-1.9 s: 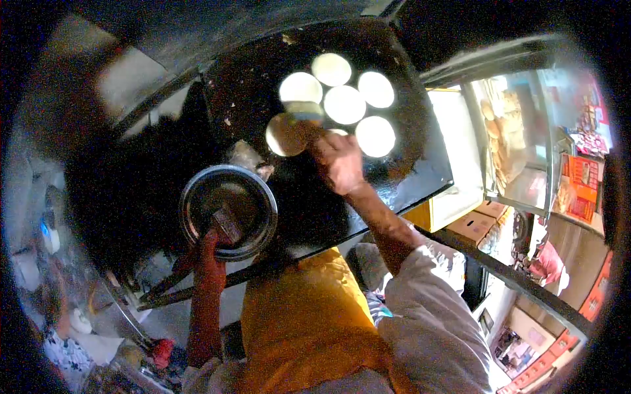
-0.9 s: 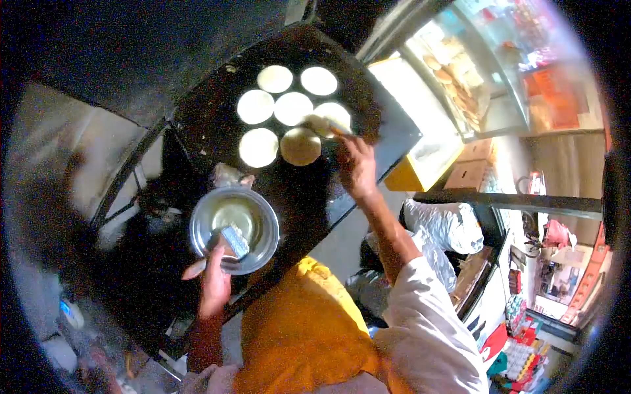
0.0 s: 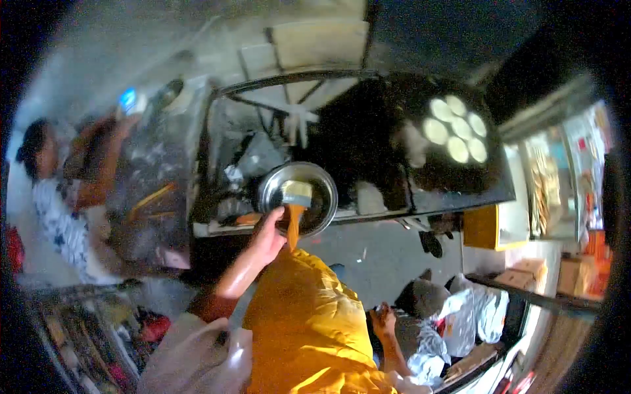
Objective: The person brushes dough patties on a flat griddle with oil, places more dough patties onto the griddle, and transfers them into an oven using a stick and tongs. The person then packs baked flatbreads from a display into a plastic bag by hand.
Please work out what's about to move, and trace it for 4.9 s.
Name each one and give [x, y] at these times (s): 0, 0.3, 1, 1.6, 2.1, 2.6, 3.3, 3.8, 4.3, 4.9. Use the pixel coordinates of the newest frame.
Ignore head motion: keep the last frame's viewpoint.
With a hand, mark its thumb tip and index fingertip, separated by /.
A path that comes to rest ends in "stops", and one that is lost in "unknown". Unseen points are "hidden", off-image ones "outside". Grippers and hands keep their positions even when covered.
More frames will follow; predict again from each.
steel oil bowl: [298, 198] [197, 170] [156, 143] stops
orange-handled oil brush: [296, 205] [197, 176] [157, 153] [157, 153] hidden hidden hidden hidden hidden hidden
brown wooden-handled brush: [264, 213] [173, 187] [147, 164] hidden hidden hidden hidden hidden hidden hidden
bamboo tongs: [151, 204] [151, 204] [151, 204] [160, 207] stops
long metal spatula: hidden hidden hidden hidden hidden outside outside outside [501, 287] [487, 216]
left hand: [278, 206]/[286, 207] [191, 179]/[200, 180] [160, 197]/[157, 187] [181, 208]/[175, 190] [249, 273]/[251, 268] [370, 258]/[371, 249] [388, 304]/[387, 298] [399, 298]/[395, 289] [446, 176]/[443, 169] [430, 104]/[434, 105]
right hand: [371, 312]/[382, 302] [347, 308]/[346, 308] [304, 299]/[304, 296] [318, 325]/[320, 324] [345, 363]/[346, 363] [390, 384]/[389, 383] outside outside [471, 313]/[466, 313] [466, 262]/[459, 264]

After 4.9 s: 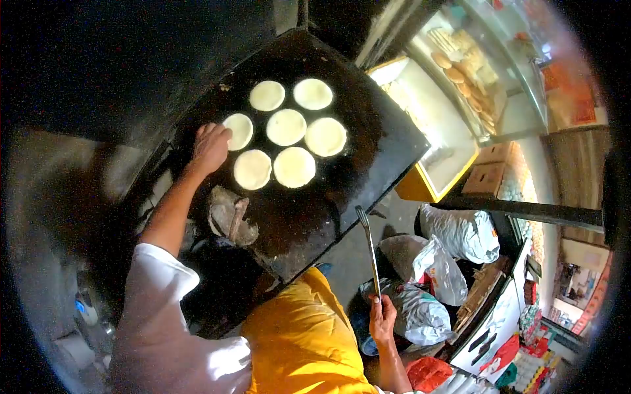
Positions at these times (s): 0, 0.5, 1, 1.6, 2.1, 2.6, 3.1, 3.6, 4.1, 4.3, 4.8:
long metal spatula: [371, 254] [368, 262] [359, 242] [351, 196] [322, 148] [357, 181] [403, 253] [486, 324] [507, 326] stops
round dough patty: [325, 137] [325, 137] [325, 137] [326, 137] [335, 104] stops
round dough patty: [286, 127] [286, 127] [286, 127] [286, 127] [285, 127] [329, 147] stops
left hand: [225, 139]/[232, 134] [280, 99]/[293, 91] [272, 136]/[280, 117] [273, 254]/[268, 243] [288, 263]/[282, 248] [297, 211]/[296, 184] [375, 266]/[369, 269] [407, 278]/[404, 278] [419, 280]/[416, 274] [433, 285]/[430, 279] [467, 290]/[465, 284]
right hand: [376, 297]/[370, 299] [367, 307]/[362, 308] [371, 291]/[368, 291] [380, 246]/[376, 229] [365, 189]/[355, 168] [390, 230]/[384, 205] [411, 286]/[407, 285] [481, 327]/[478, 326] [503, 312]/[506, 313] [498, 303]/[498, 304] [501, 306]/[502, 307]

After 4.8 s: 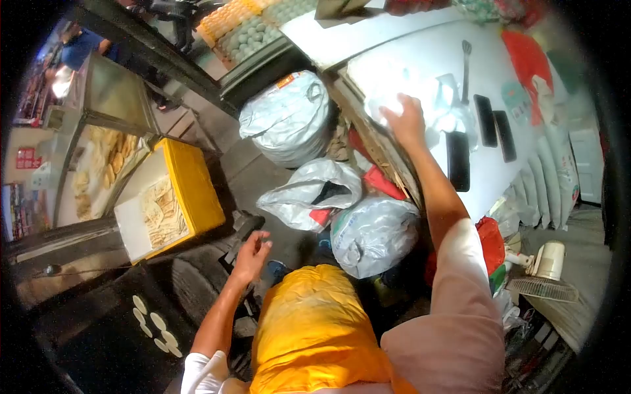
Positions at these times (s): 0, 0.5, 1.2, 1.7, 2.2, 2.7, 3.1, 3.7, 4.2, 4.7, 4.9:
clear plastic bag: [399, 95] [394, 102] [397, 111] [246, 182] [209, 309] [248, 389] [238, 371] [188, 341] [139, 294] [125, 261] [117, 235]
left hand: [270, 245]/[267, 238] [325, 186]/[326, 177] [380, 113]/[381, 120] [213, 201]/[233, 194] [224, 328]/[220, 318] [229, 380]/[206, 367] [229, 364]/[200, 350] [175, 329]/[183, 327] [139, 288]/[137, 282] [123, 258]/[125, 254] [110, 230]/[116, 228]
right hand: [390, 105]/[398, 100] [403, 117]/[402, 118] [412, 132]/[416, 120] [368, 155]/[357, 155] [194, 295]/[196, 292] [222, 372]/[227, 368] [222, 356]/[226, 355] [168, 322]/[174, 324] [125, 281]/[128, 280] [115, 246]/[120, 248] [109, 216]/[114, 223]

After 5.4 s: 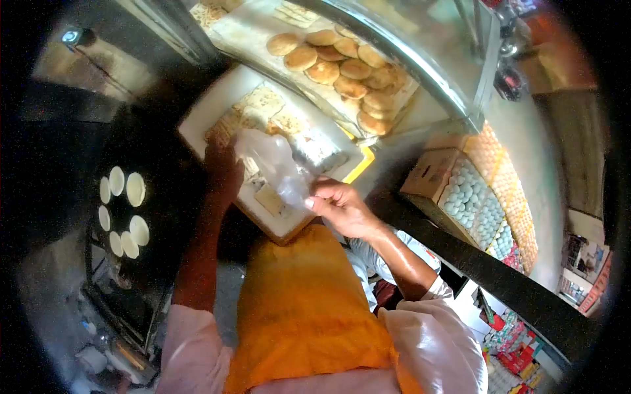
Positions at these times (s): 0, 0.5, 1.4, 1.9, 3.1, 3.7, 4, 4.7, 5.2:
clear plastic bag: [274, 167] [281, 157] [282, 147] [273, 160] [282, 161] [274, 174] [285, 168] [284, 155] [277, 153]
golden baked flatbreads: [350, 88] [350, 88] [350, 88] [350, 88] [350, 81] [344, 81] [310, 126] [287, 160] [274, 158]
left hand: [239, 152]/[236, 135] [236, 143]/[235, 136] [242, 159]/[250, 152] [254, 163]/[254, 156] [260, 165]/[256, 167] [247, 169]/[250, 164] [264, 171]/[262, 145] [263, 177]/[263, 152] [257, 174]/[253, 156]
right hand: [306, 199]/[316, 209] [337, 173]/[337, 172] [344, 158]/[339, 149] [361, 85]/[363, 83] [346, 79]/[354, 80] [343, 76]/[355, 81] [322, 125]/[316, 119] [334, 90]/[338, 95] [315, 42]/[314, 57]

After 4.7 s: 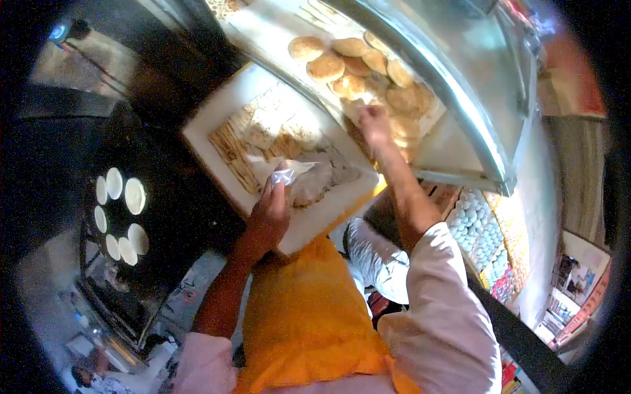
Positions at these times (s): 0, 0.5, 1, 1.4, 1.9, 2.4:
clear plastic bag: [305, 182] [295, 175] [289, 174] [293, 171] [288, 182] [302, 184]
golden baked flatbreads: [308, 187] [290, 179] [282, 177] [291, 175] [285, 182] hidden
golden baked flatbreads: [347, 86] [347, 86] [322, 77] [346, 64] [349, 78] [304, 183]
left hand: [281, 204]/[282, 176] [272, 197]/[268, 176] [274, 195]/[270, 175] [279, 194]/[274, 173] [277, 197]/[272, 177] [299, 211]/[291, 173]
right hand: [359, 108]/[361, 113] [347, 54]/[341, 68] [332, 67]/[327, 70] [357, 58]/[351, 59] [363, 76]/[356, 73] [310, 171]/[302, 173]

